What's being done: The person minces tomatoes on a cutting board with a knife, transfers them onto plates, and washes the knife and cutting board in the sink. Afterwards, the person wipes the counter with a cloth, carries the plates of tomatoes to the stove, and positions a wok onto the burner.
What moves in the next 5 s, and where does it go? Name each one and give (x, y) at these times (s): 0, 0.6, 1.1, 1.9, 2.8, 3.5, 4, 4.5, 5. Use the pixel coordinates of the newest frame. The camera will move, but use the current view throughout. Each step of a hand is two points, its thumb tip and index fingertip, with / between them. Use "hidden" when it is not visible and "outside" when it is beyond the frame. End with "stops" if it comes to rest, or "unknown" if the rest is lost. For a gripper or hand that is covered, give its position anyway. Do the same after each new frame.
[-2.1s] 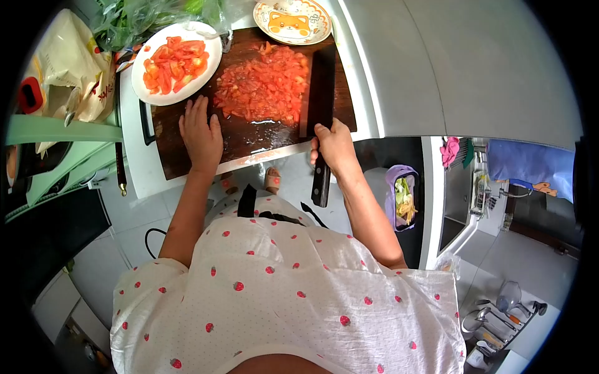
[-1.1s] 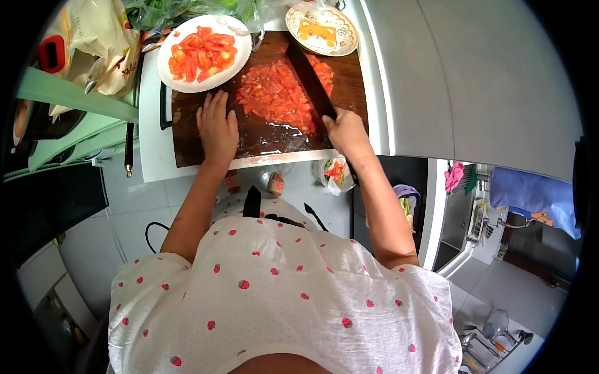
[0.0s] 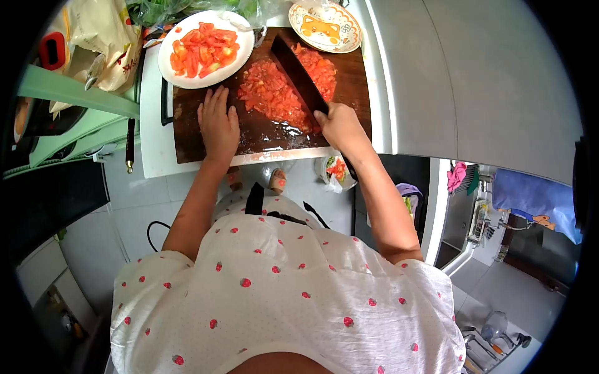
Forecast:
black-handled cleaver: (311, 92) (372, 109) (355, 110) (314, 96) (317, 96) (316, 91) (304, 94) (307, 92) (321, 88)
pile of minced tomato: (284, 88) (299, 88) (298, 95) (280, 95) stops
left hand: (231, 108)/(225, 90) (303, 54)/(292, 41) (325, 81)/(323, 64) (236, 108)/(235, 94) stops
right hand: (317, 113)/(322, 115) (370, 124)/(370, 129) (358, 127)/(357, 130) (324, 121)/(328, 123) (327, 119)/(333, 121) (322, 115)/(328, 118) (314, 118)/(319, 120) (318, 118)/(325, 121) (326, 110)/(331, 114)

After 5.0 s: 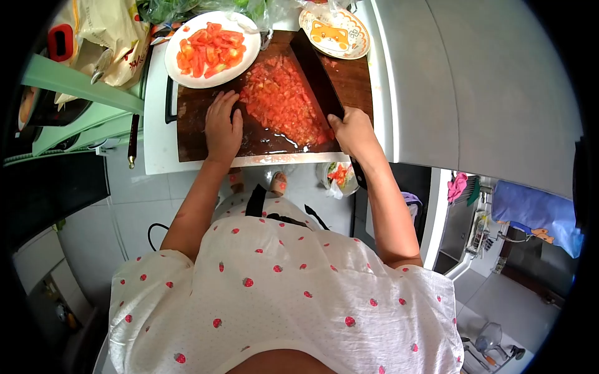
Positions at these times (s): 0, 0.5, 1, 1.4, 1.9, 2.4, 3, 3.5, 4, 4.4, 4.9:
black-handled cleaver: (325, 93) (336, 91) (339, 93) (325, 92) (310, 97) (303, 108) (300, 104) (300, 105) (301, 107) (317, 100) (329, 95)
right hand: (328, 116)/(334, 120) (338, 112)/(342, 121) (341, 113)/(346, 120) (329, 116)/(335, 119) (316, 121)/(323, 125) (315, 131)/(320, 134) (316, 129)/(323, 132) (318, 130)/(323, 132) (319, 131)/(325, 133) (328, 123)/(334, 125) (335, 116)/(341, 120)

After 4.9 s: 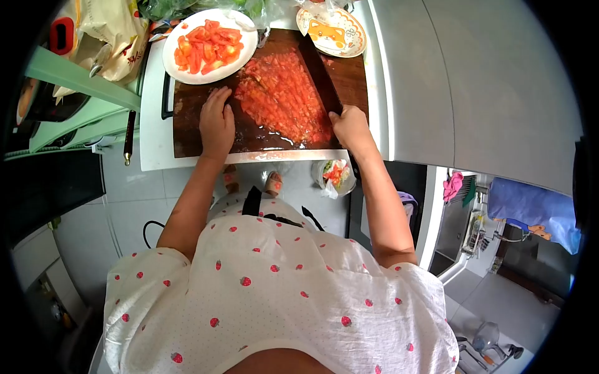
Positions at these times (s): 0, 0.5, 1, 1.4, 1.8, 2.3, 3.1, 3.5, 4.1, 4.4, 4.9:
black-handled cleaver: (326, 92) (317, 88) (304, 95) (294, 103) (353, 126) (344, 161) (311, 101) (331, 94) (314, 87) (306, 94) (315, 82)
pile of minced tomato: (282, 96) (282, 96) (282, 96) (282, 96) (282, 96) (282, 96) (276, 81) (272, 85) stops
right hand: (331, 113)/(337, 117) (327, 111)/(333, 116) (313, 118)/(321, 122) (309, 126)/(315, 129) (349, 145)/(350, 157) (336, 170)/(336, 178) (297, 124)/(296, 124) (332, 121)/(333, 116) (321, 111)/(323, 114) (321, 116)/(324, 120) (325, 107)/(328, 110)

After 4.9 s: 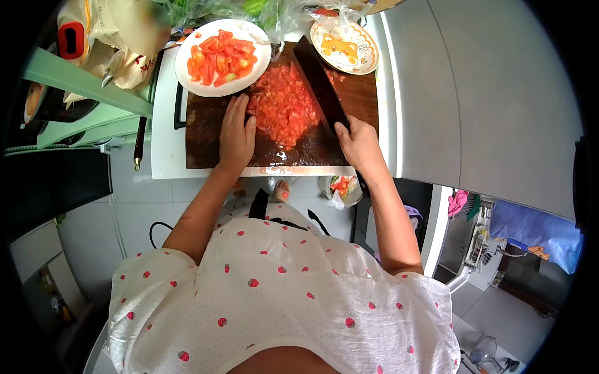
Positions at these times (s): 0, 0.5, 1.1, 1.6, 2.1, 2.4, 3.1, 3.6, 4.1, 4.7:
black-handled cleaver: (328, 101) (327, 96) (333, 101) (348, 103) (323, 109) (315, 114) (298, 125) (292, 130) (286, 133) (294, 135)
left hand: (252, 117)/(245, 98) (250, 117)/(245, 97) (251, 117)/(247, 99) (260, 111)/(256, 94) (258, 109)/(255, 92) (249, 109)/(247, 92) (222, 122)/(221, 105) (202, 124)/(201, 108) (204, 126)/(203, 109) (184, 127)/(185, 111)
right hand: (336, 127)/(339, 129) (337, 119)/(340, 120) (343, 122)/(345, 124) (359, 126)/(363, 129) (336, 130)/(338, 131) (328, 137)/(332, 138) (320, 146)/(325, 144) (317, 149)/(323, 146) (313, 148)/(322, 148) (314, 151)/(318, 150)

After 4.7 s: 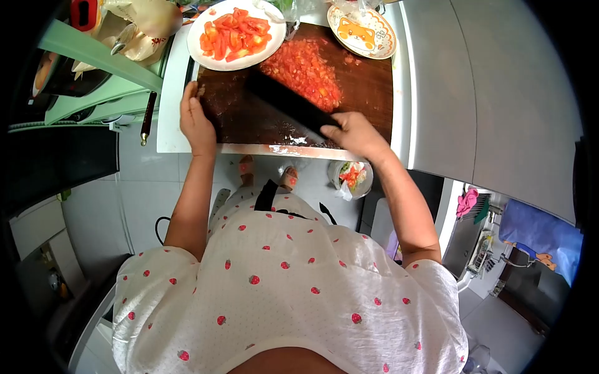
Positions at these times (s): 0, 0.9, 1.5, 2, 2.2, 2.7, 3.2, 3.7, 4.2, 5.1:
black-handled cleaver: (304, 113) (339, 124) (371, 111) (401, 51) (419, 65) (375, 118) (358, 110) (330, 111) (390, 74) (361, 80)
pile of minced tomato: (303, 74) (314, 68) (361, 71) (356, 21) (367, 31) (360, 31) stops
left hand: (192, 98)/(194, 83) (323, 78)/(324, 64) (374, 64)/(377, 53) (398, 31)/(394, 25) (378, 22)/(380, 18) (320, 42)/(321, 34) (327, 59)/(329, 49) (328, 59)/(329, 50) (378, 14)/(378, 16) (254, 84)/(251, 72)
right hand: (324, 130)/(329, 130) (334, 136)/(333, 145) (364, 123)/(363, 132) (400, 48)/(397, 54) (424, 77)/(423, 84) (374, 131)/(374, 138) (357, 124)/(358, 132) (327, 126)/(329, 133) (386, 79)/(387, 85) (379, 112)/(378, 96)

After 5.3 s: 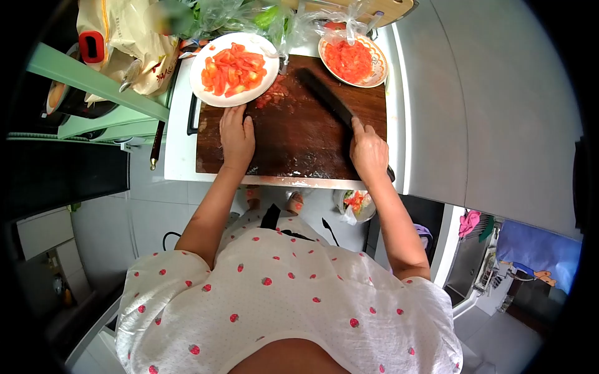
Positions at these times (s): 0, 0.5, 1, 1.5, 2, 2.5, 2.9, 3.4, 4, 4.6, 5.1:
black-handled cleaver: (339, 109) (329, 101) (318, 101) (345, 119) (335, 140) (338, 149) (310, 143) (350, 109) (403, 72) (400, 110) (367, 188)
left hand: (248, 118)/(243, 105) (245, 117)/(241, 101) (242, 119)/(241, 102) (238, 120)/(237, 105) (257, 112)/(257, 100) (283, 100)/(283, 90) (287, 99)/(290, 91) (332, 55)/(339, 53) (339, 25)/(355, 31) (331, 31)/(340, 34) (292, 63)/(303, 65)
right hand: (361, 138)/(357, 121) (359, 120)/(350, 105) (353, 116)/(340, 101) (362, 145)/(358, 135) (345, 157)/(344, 163) (342, 167)/(340, 171) (310, 161)/(308, 166) (343, 128)/(341, 135) (398, 86)/(395, 91) (405, 125)/(403, 129) (373, 195)/(371, 199)

